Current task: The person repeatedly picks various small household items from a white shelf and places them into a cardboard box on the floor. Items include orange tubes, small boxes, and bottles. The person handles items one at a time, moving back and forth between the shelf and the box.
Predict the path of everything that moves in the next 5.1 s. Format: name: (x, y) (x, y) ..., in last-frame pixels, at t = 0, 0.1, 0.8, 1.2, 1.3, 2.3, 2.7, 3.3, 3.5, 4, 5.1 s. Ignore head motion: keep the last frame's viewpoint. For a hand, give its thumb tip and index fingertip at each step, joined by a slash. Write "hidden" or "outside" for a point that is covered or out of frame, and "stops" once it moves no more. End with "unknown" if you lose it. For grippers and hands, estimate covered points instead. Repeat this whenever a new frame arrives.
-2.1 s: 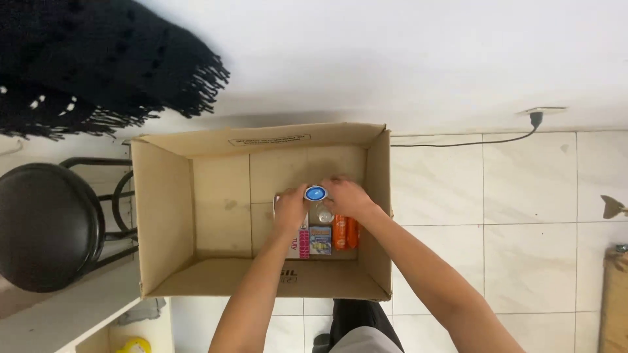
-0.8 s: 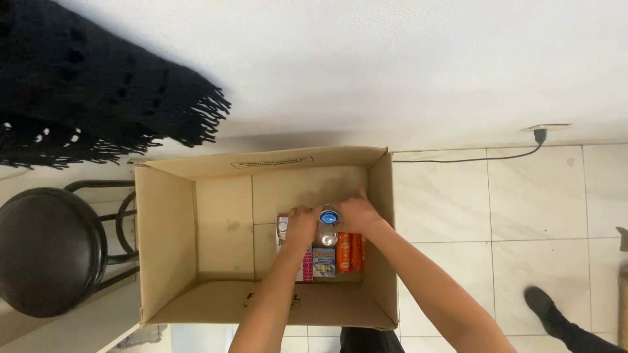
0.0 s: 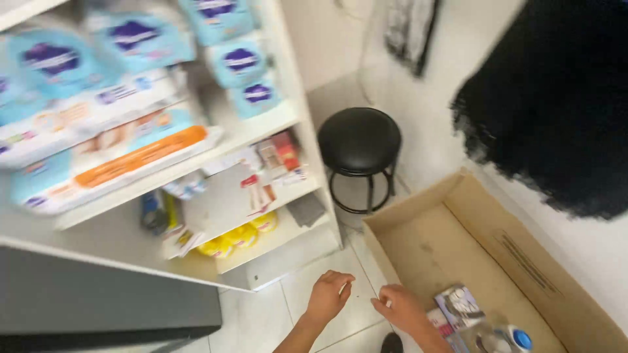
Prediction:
small white cylindrical container: hidden hidden (191, 194) (192, 189) (193, 190) (200, 189) (204, 196) (340, 230) (422, 260) (497, 308) (493, 329)
left hand: (348, 283)/(353, 280) (316, 290)/(320, 285) (200, 218)/(180, 204) (197, 197)/(181, 183) (199, 196)/(186, 181) (204, 195)/(191, 181) (210, 204)/(196, 192) (345, 241)/(337, 220) (434, 276)/(415, 249) (502, 325)/(495, 300) (488, 331)/(493, 317)
right hand: (373, 301)/(387, 306) (345, 302)/(359, 305) (221, 216)/(219, 201) (200, 203)/(198, 180) (200, 203)/(196, 181) (208, 196)/(201, 176) (214, 202)/(211, 180) (346, 243)/(350, 228) (418, 272)/(432, 261) (494, 329)/(503, 307) (494, 336)/(502, 333)

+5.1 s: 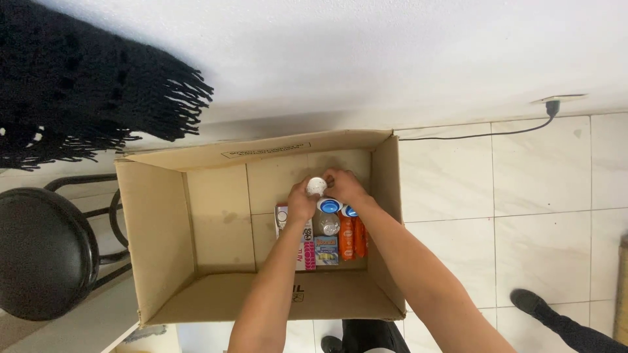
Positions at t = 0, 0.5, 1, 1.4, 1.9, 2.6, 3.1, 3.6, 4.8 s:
left hand: (317, 191)/(309, 175) (315, 194)/(304, 174) (289, 216)/(287, 197) (229, 325)/(228, 311) outside outside outside outside outside
right hand: (321, 192)/(323, 180) (323, 194)/(319, 178) (327, 181)/(321, 175) (256, 297)/(251, 293) outside outside outside outside outside

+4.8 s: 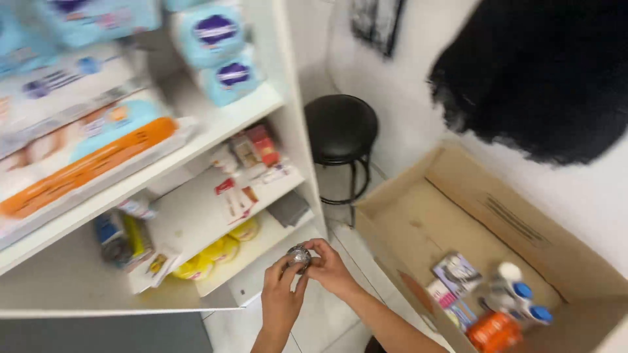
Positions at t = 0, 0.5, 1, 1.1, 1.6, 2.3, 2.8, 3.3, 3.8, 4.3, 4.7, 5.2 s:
small round dark tin: (298, 259) (457, 274) (435, 303) (433, 305) (436, 305) (464, 288) hidden hidden hidden hidden hidden hidden
small round dark tin: (116, 252) (116, 252) (116, 252) (116, 252) (116, 252) (116, 252) (116, 252) (116, 252) (116, 252) (119, 240) (119, 240) (134, 237)
left hand: (305, 275)/(302, 263) (444, 278)/(448, 271) (431, 299)/(426, 294) (427, 302)/(423, 297) (427, 302)/(422, 294) (465, 277)/(460, 276) (314, 319)/(319, 320) (243, 316)/(236, 307) (142, 260)/(121, 250) (137, 248)/(109, 240) (136, 247)/(111, 237) (143, 248)/(112, 241)
right hand: (309, 270)/(305, 252) (454, 276)/(456, 259) (446, 308)/(442, 303) (445, 312)/(441, 306) (448, 317)/(447, 309) (464, 296)/(459, 292) (326, 317)/(337, 322) (237, 318)/(239, 316) (152, 240)/(149, 231) (139, 231)/(119, 221) (141, 232)/(119, 224) (157, 237)/(140, 216)

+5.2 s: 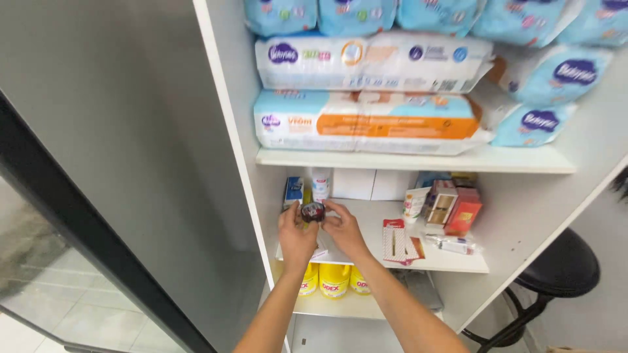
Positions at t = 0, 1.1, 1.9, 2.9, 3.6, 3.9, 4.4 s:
small round dark tin: (312, 212) outside outside hidden hidden hidden hidden
left hand: (313, 225)/(297, 203) outside outside outside (337, 315)/(330, 291) (307, 240)/(303, 218) (299, 222)/(295, 203)
right hand: (324, 225)/(323, 200) outside outside outside (361, 316)/(359, 309) (316, 235)/(315, 223) (306, 216)/(299, 205)

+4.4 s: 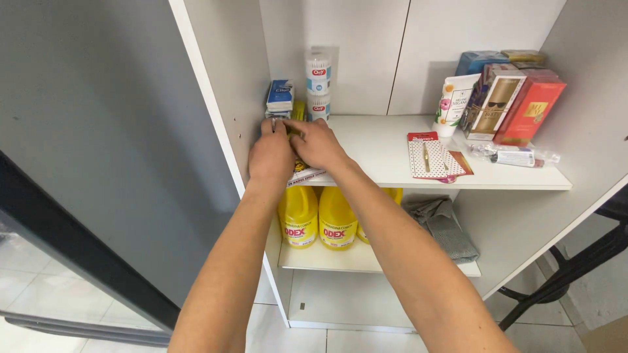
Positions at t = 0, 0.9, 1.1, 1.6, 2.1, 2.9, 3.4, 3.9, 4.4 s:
small round dark tin: (282, 127) (336, 116) (385, 99) outside outside outside outside hidden hidden
left hand: (285, 148)/(279, 124) (322, 129)/(329, 112) (370, 115)/(368, 102) outside outside outside outside outside outside
right hand: (293, 136)/(283, 123) (336, 141)/(334, 109) (382, 138)/(390, 92) outside outside outside outside outside outside

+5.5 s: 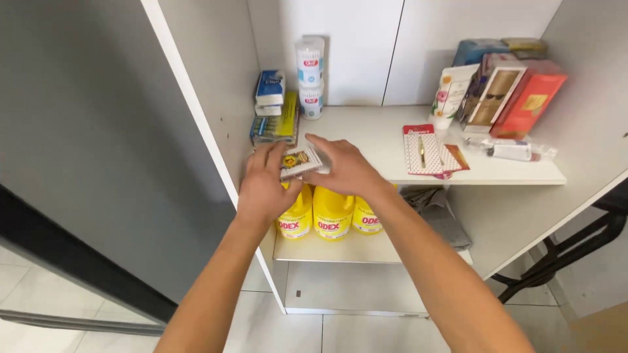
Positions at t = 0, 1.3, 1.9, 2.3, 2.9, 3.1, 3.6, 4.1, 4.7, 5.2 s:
white card pack with yellow picture: (298, 161) (353, 138) outside outside outside outside outside outside outside hidden
left hand: (296, 181)/(283, 142) (348, 174)/(326, 128) outside outside outside outside outside outside outside (353, 331)/(348, 344)
right hand: (304, 178)/(308, 135) (363, 151)/(369, 126) outside outside outside outside outside outside outside (411, 337)/outside

